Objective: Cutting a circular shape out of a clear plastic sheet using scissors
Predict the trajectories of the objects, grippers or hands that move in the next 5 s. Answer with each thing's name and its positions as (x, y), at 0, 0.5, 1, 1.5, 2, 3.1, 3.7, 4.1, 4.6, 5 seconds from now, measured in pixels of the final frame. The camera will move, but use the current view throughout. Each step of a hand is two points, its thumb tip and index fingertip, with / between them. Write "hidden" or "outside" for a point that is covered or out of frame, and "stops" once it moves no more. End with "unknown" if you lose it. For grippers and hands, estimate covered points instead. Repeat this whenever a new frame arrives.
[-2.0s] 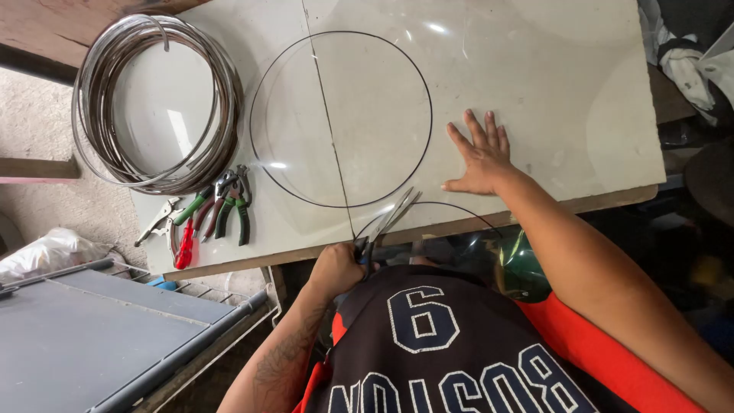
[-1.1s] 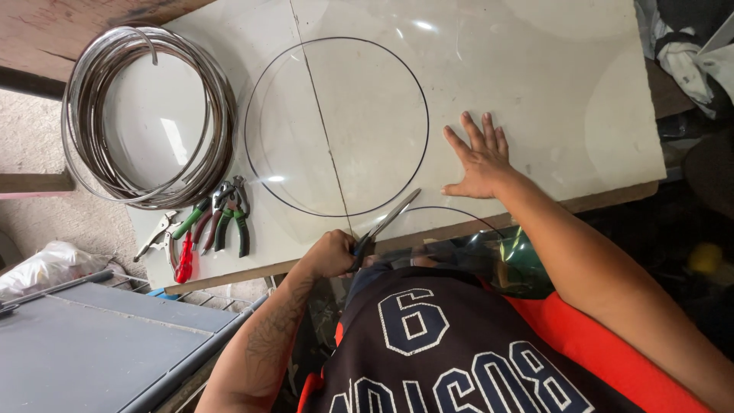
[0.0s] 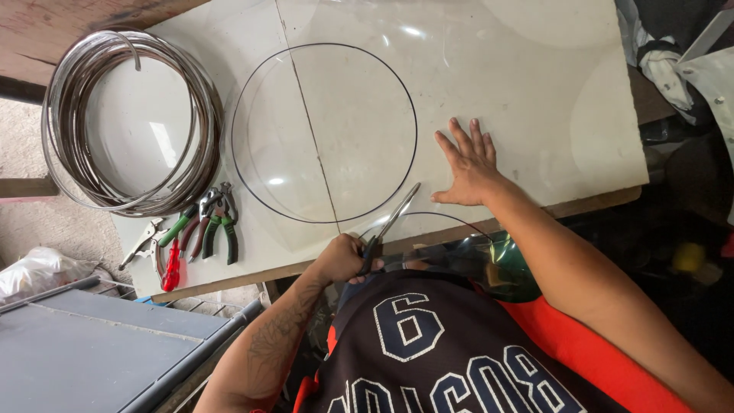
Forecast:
black-handled scissors: (385, 227) (395, 227) (411, 220) (420, 207) (432, 197) (401, 229) (401, 229) (405, 237) stops
clear plastic sheet with drawn circles: (416, 153) (418, 153) (421, 151) (422, 149) (425, 148) (427, 144) (426, 140) (433, 148) (431, 151) (433, 155)
left hand: (382, 266)/(367, 272) (398, 264)/(381, 271) (426, 252)/(410, 262) (436, 240)/(421, 251) (456, 222)/(440, 237) (419, 264)/(403, 273) (414, 261)/(400, 273) (419, 270)/(403, 277) (418, 273)/(397, 274) (426, 268)/(409, 276)
right hand: (432, 202)/(440, 136) (433, 202)/(439, 136) (435, 205)/(440, 137) (436, 208)/(441, 136) (440, 210)/(441, 136) (431, 219)/(415, 196) (429, 222)/(416, 197) (432, 230)/(418, 203) (437, 237)/(421, 204) (436, 238)/(421, 204)

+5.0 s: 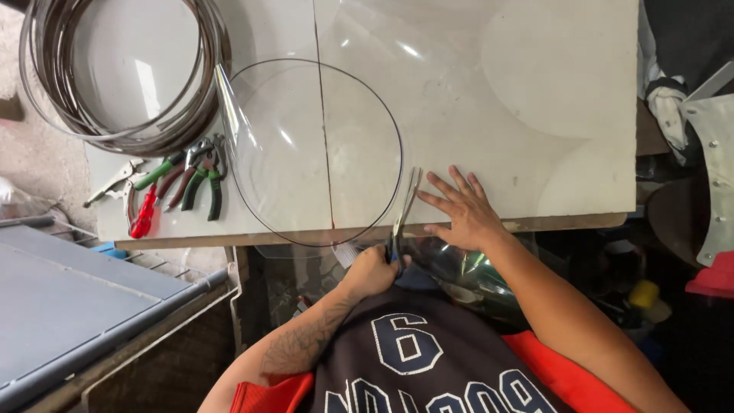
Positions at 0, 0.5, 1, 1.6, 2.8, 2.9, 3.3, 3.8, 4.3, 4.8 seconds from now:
black-handled scissors: (399, 227) (398, 231) (394, 231) (401, 230) (423, 215) (422, 212) (422, 211) (422, 202) (426, 213) (436, 211)
clear plastic sheet with drawn circles: (438, 148) (440, 142) (438, 142) (437, 141) (438, 137) (437, 134) (437, 133) (438, 128) (446, 126) (447, 124)
left hand: (412, 258)/(392, 264) (407, 264)/(392, 273) (404, 265)/(386, 276) (414, 264)/(404, 278) (445, 231)/(434, 249) (441, 230)/(431, 250) (442, 233)/(430, 251) (442, 221)/(436, 239) (441, 238)/(434, 253) (457, 235)/(451, 251)
right hand: (425, 231)/(417, 195) (428, 230)/(416, 194) (429, 230)/(416, 194) (429, 230)/(417, 195) (430, 232)/(424, 189) (434, 220)/(424, 186) (441, 201)/(433, 177) (442, 200)/(433, 176) (444, 218)/(438, 194) (446, 199)/(436, 178)

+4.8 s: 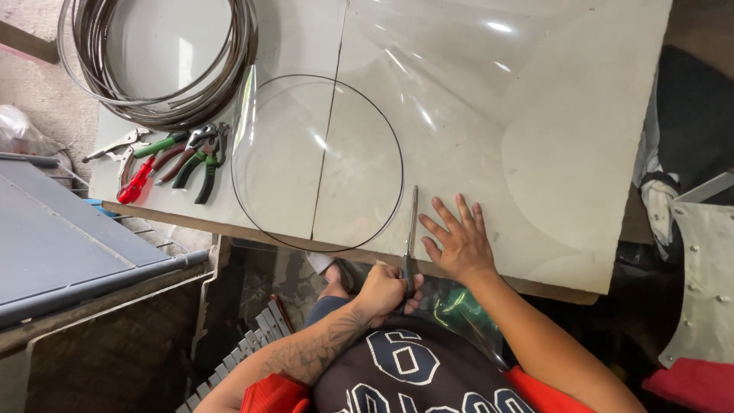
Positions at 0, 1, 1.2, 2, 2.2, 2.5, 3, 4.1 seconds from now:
black-handled scissors: (411, 248) (414, 234) (416, 233) (416, 243) (418, 243) (418, 249) (409, 252) (396, 251)
left hand: (425, 276)/(416, 290) (435, 261)/(423, 276) (440, 258)/(426, 274) (440, 273)/(432, 287) (441, 268)/(435, 285) (444, 276)/(438, 293) (426, 290)/(406, 303) (415, 287)/(389, 299)
right hand: (423, 239)/(418, 216) (432, 236)/(429, 213) (434, 235)/(429, 213) (436, 232)/(431, 210) (437, 233)/(431, 209) (434, 245)/(431, 219) (436, 221)/(438, 191) (414, 240)/(416, 205)

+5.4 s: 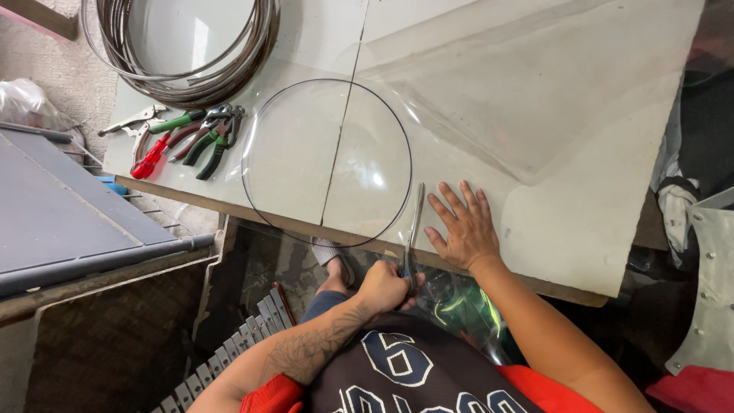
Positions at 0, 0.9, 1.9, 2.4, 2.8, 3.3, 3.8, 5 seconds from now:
left hand: (427, 276)/(415, 293) (416, 290)/(404, 304) (416, 279)/(403, 290) (419, 265)/(409, 275) (435, 262)/(425, 274) (424, 281)/(413, 293) (426, 282)/(409, 283) (432, 284)/(422, 294)
right hand: (426, 230)/(429, 197) (425, 235)/(430, 197) (424, 237)/(430, 197) (425, 237)/(428, 200) (431, 226)/(436, 194) (441, 219)/(432, 207) (431, 220)/(441, 184) (432, 222)/(437, 184)

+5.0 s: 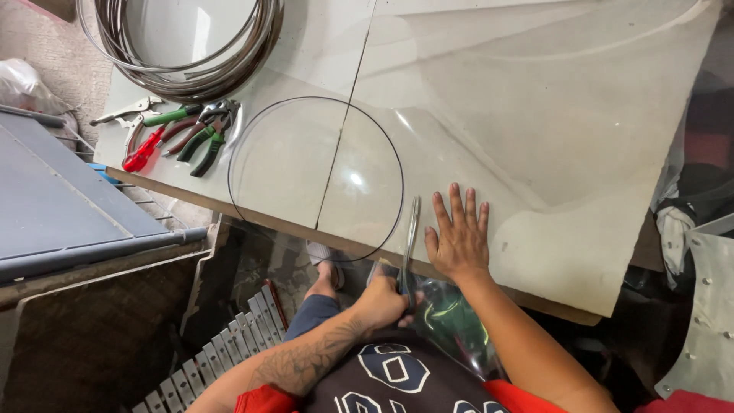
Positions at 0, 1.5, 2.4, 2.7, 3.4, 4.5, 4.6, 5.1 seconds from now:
black-handled scissors: (408, 256) (418, 249) (433, 215) (439, 209) (443, 206) (438, 198) (437, 216) (431, 222)
left hand: (425, 295)/(414, 304) (440, 272)/(429, 286) (456, 227)/(452, 242) (464, 221)/(461, 238) (451, 218)/(439, 196) (459, 217)/(454, 234) (455, 224)/(450, 240) (456, 240)/(452, 263)
right hand: (428, 231)/(436, 194) (429, 233)/(436, 194) (430, 231)/(436, 193) (439, 230)/(436, 194) (454, 226)/(432, 197) (466, 239)/(434, 199) (435, 232)/(436, 194) (435, 223)/(435, 193)

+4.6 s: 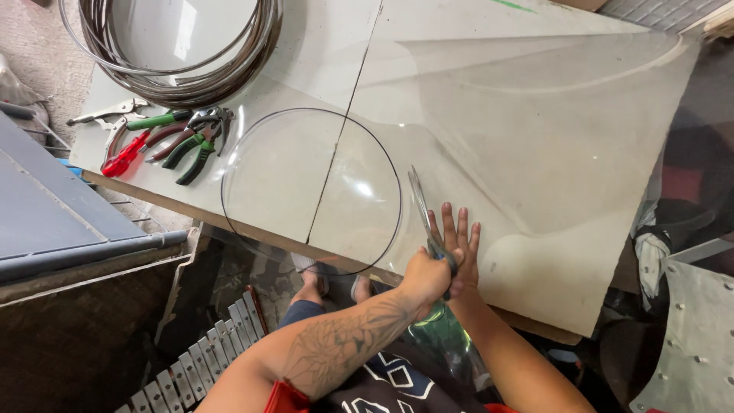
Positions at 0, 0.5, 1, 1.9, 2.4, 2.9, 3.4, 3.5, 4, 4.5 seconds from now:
black-handled scissors: (430, 235) (425, 242) (336, 241) (349, 105) (328, 105) (320, 98) (318, 97) (316, 97) (312, 98) (324, 104)
clear plastic sheet with drawn circles: (439, 182) (436, 183) (436, 184) (431, 191) (431, 199) stops
left hand: (448, 245)/(442, 259) (449, 261)/(443, 284) (328, 282)/(303, 277) (307, 113)/(321, 92) (286, 104)/(303, 90) (280, 95)/(289, 83) (280, 97)/(286, 87) (280, 94)/(286, 84) (274, 96)/(282, 90) (287, 97)/(291, 89)
right hand: (426, 250)/(429, 213) (427, 241)/(428, 212) (411, 247)/(429, 215) (401, 223)/(431, 197) stops

